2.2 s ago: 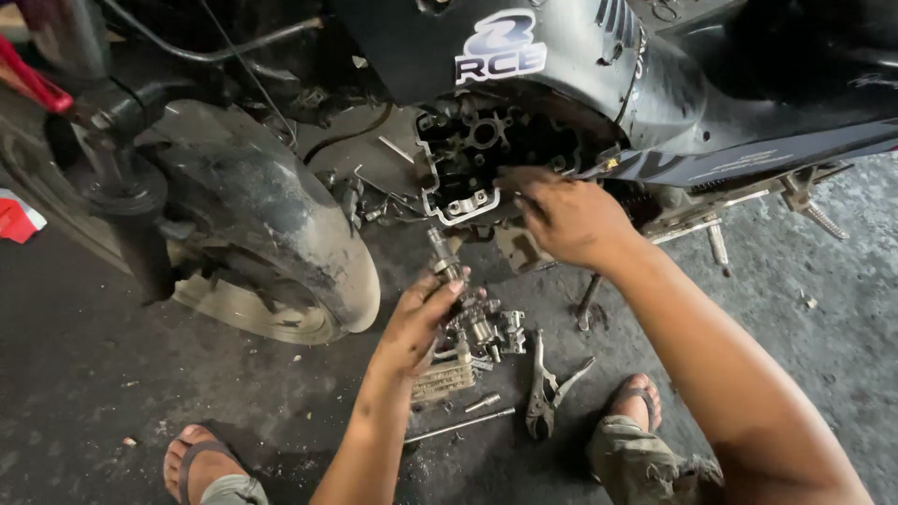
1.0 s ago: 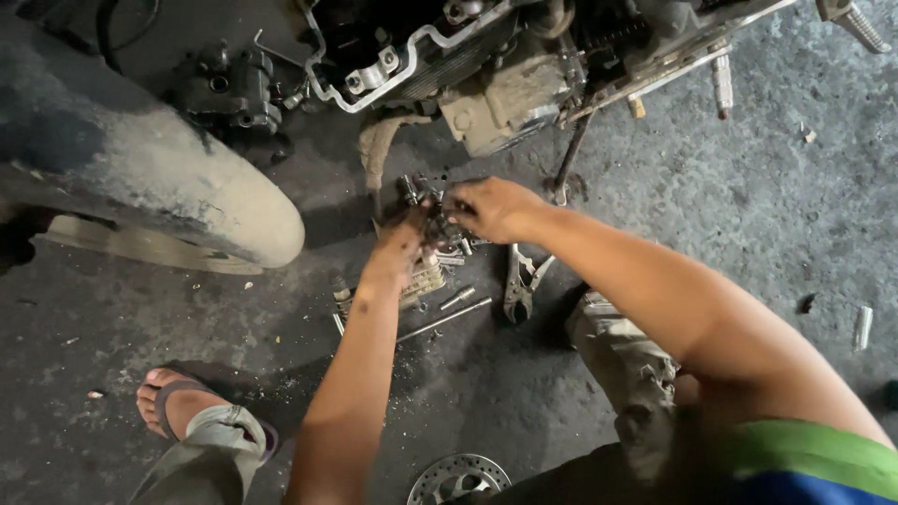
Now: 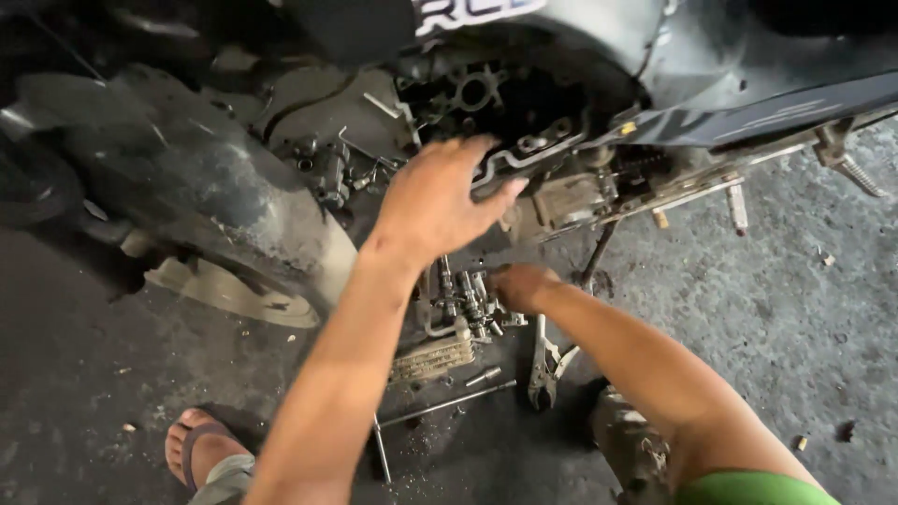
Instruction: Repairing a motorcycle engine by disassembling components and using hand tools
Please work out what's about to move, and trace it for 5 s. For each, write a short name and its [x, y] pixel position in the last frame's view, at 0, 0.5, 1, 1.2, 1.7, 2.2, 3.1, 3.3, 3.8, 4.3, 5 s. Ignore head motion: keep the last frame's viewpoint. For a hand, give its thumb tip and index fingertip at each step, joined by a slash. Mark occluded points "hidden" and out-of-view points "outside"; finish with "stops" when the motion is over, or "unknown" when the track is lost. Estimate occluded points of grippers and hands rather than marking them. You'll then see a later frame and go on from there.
left hand: [513, 190]/[489, 152] [508, 188]/[470, 177] [496, 192]/[469, 174] [494, 191]/[475, 172] [476, 191]/[468, 187] [460, 183]/[452, 168] [431, 174]/[420, 161] [428, 167]/[421, 156] [430, 171]/[421, 164] [428, 173]/[419, 159] [436, 172]/[427, 159]
right hand: [494, 293]/[503, 295] [549, 281]/[548, 274] [557, 284]/[570, 285] [558, 262]/[558, 245] [497, 160]/[510, 149] [505, 168]/[511, 167] [490, 197]/[509, 182] [481, 203]/[511, 185] [472, 210]/[495, 181] [483, 211]/[507, 185] [477, 214]/[502, 187]

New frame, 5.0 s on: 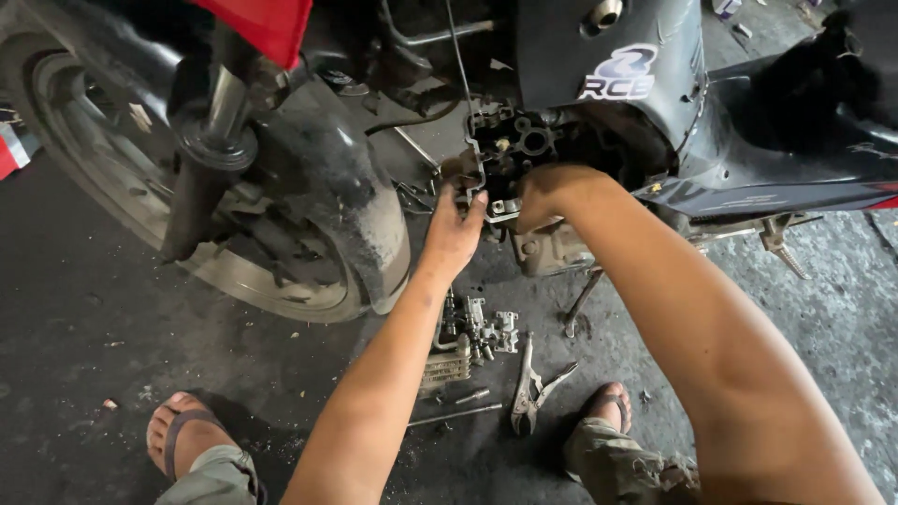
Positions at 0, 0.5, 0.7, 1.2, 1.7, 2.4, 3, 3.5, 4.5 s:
dark timing chain: hidden hidden [528, 178] [499, 170] [479, 175] [517, 185] [516, 172] [519, 175] [509, 181]
left hand: [488, 195]/[477, 184] [487, 191]/[477, 179] [484, 192]/[474, 181] [521, 192]/[513, 178] [452, 170]/[467, 186] [505, 208]/[500, 194] [510, 171]/[510, 160] [517, 203]/[506, 193] [504, 184]/[507, 174]
right hand: [519, 233]/[536, 217] [534, 226]/[558, 200] [557, 201]/[550, 200] [515, 176]/[525, 174] [536, 221]/[534, 207] [539, 180]/[537, 162] [529, 196]/[538, 179] [533, 171]/[536, 161] [520, 200]/[523, 181]

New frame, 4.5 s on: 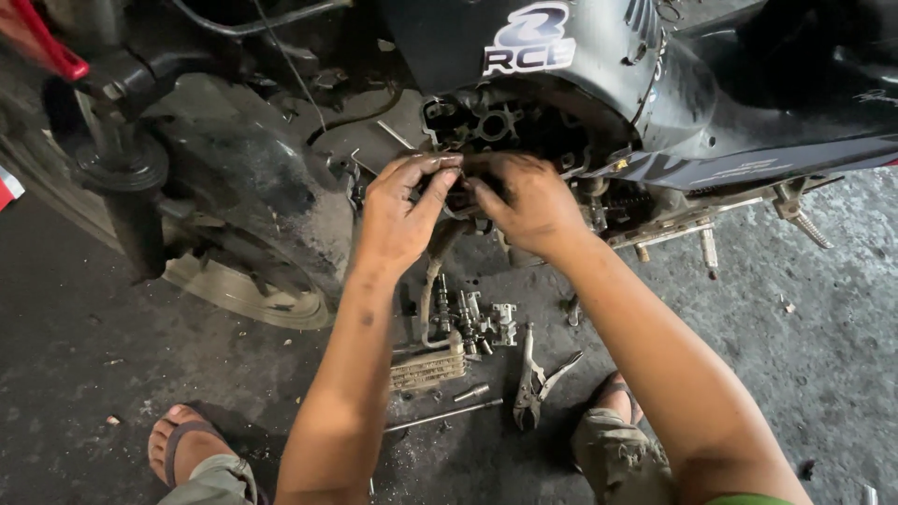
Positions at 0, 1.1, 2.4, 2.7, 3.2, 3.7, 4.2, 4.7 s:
dark timing chain: [462, 171] [476, 221] [466, 219] [463, 218] [464, 214] [438, 184] [443, 184] [479, 157]
left hand: [454, 175]/[456, 164] [463, 236]/[464, 222] [446, 228]/[453, 232] [444, 232]/[464, 208] [452, 236]/[465, 201] [394, 158]/[393, 151] [413, 167]/[408, 156] [427, 154]/[432, 144]
right hand: [476, 190]/[480, 169] [489, 220]/[488, 210] [479, 217]/[479, 205] [482, 210]/[483, 196] [482, 209]/[485, 194] [490, 190]/[496, 183] [484, 200]/[492, 175] [499, 190]/[522, 164]

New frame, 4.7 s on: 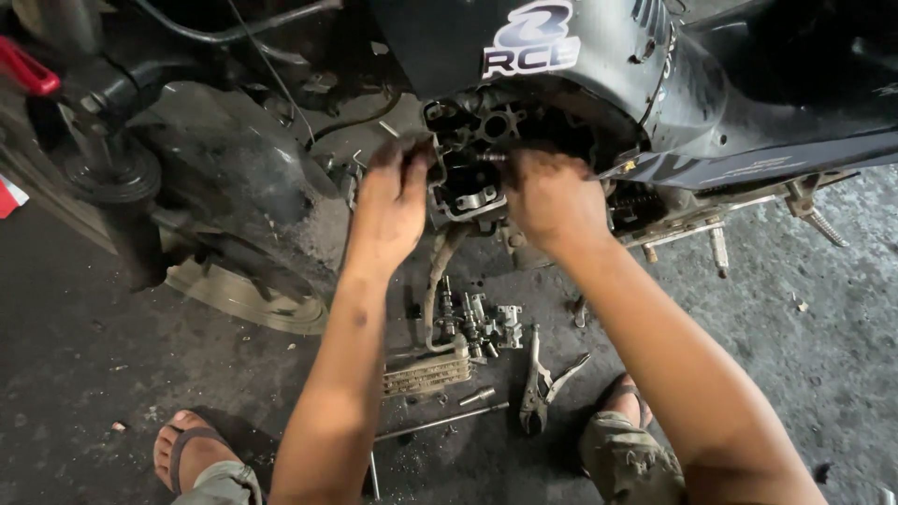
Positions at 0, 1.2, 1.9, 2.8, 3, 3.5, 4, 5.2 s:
left hand: [426, 156]/[431, 145] [415, 210]/[434, 181] [431, 213]/[445, 193] [417, 187]/[418, 190] [431, 178]/[423, 194] [423, 186]/[416, 196] [423, 193]/[424, 194] [446, 222]/[450, 200]
right hand: [501, 190]/[525, 164] [512, 164]/[523, 170] [512, 160]/[523, 168] [506, 164]/[520, 166] [507, 165]/[521, 169] [505, 166]/[520, 165] [509, 164]/[523, 163] [511, 163]/[522, 168]

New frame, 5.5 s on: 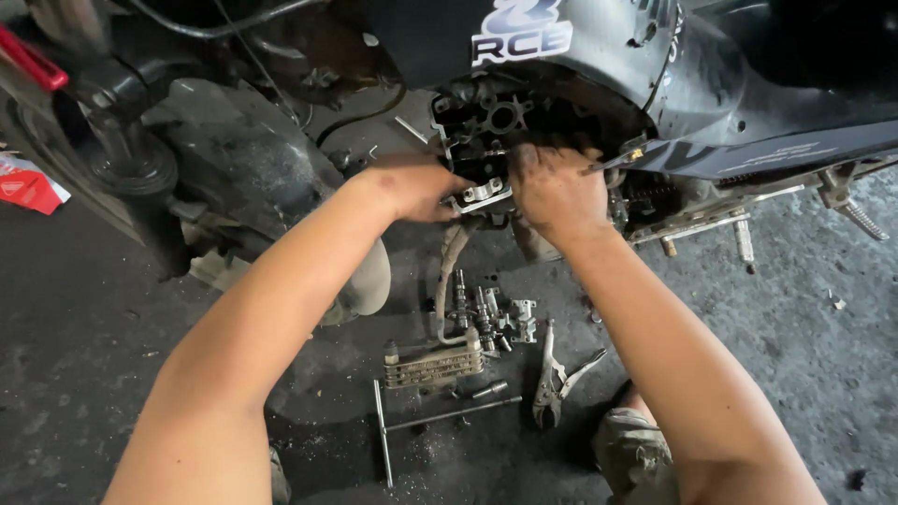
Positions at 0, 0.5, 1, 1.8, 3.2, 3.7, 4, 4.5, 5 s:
dark timing chain: [490, 154] [491, 156] [489, 155] [489, 156] [476, 161] [456, 207] [436, 201] [444, 210] [444, 209]
left hand: [457, 218]/[458, 199] [447, 213]/[459, 195] [423, 188]/[425, 190] [441, 186]/[436, 196] [481, 193]/[468, 156] [445, 209]/[447, 194] [420, 208]/[416, 200] [436, 225]/[430, 220] [441, 226]/[441, 222]
right hand: [517, 160]/[529, 162] [519, 160]/[532, 163] [516, 162]/[530, 164] [515, 161]/[529, 165] [485, 178]/[499, 162] [473, 239]/[486, 210] [529, 250]/[545, 244] [561, 220]/[577, 220] [560, 211]/[582, 194]

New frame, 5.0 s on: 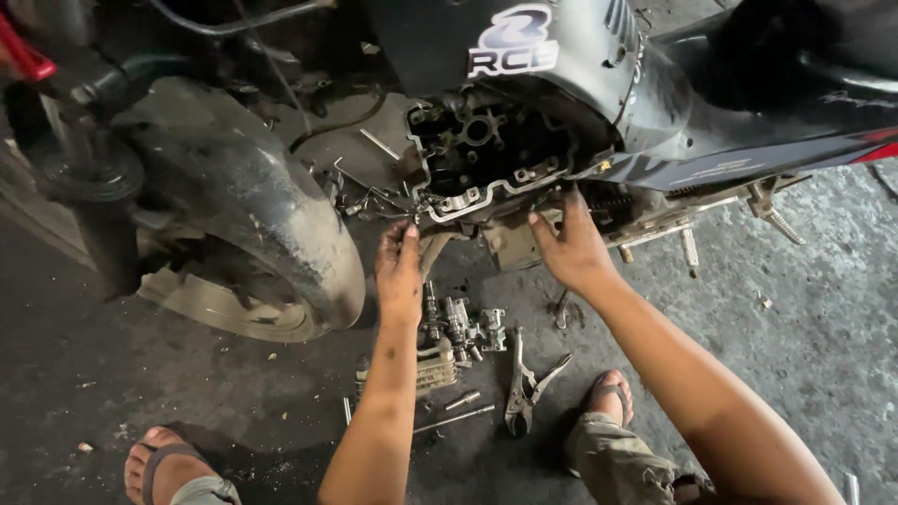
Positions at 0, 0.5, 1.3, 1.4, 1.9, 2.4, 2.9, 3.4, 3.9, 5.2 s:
left hand: [415, 231]/[414, 227] [409, 214]/[407, 213] [389, 233]/[403, 238] [397, 224]/[377, 229] [402, 224]/[390, 213] [422, 219]/[423, 200] [419, 219]/[422, 204] [422, 290]/[387, 257] [410, 370]/[389, 331] [328, 361]/[339, 339]
right hand: [531, 214]/[550, 199] [535, 221]/[556, 215] [533, 226]/[564, 200] [530, 222]/[559, 197] [532, 226]/[562, 205] [539, 221]/[565, 206] [564, 225]/[569, 209] [601, 257]/[593, 241] [602, 280]/[598, 262] [577, 354]/[553, 354]

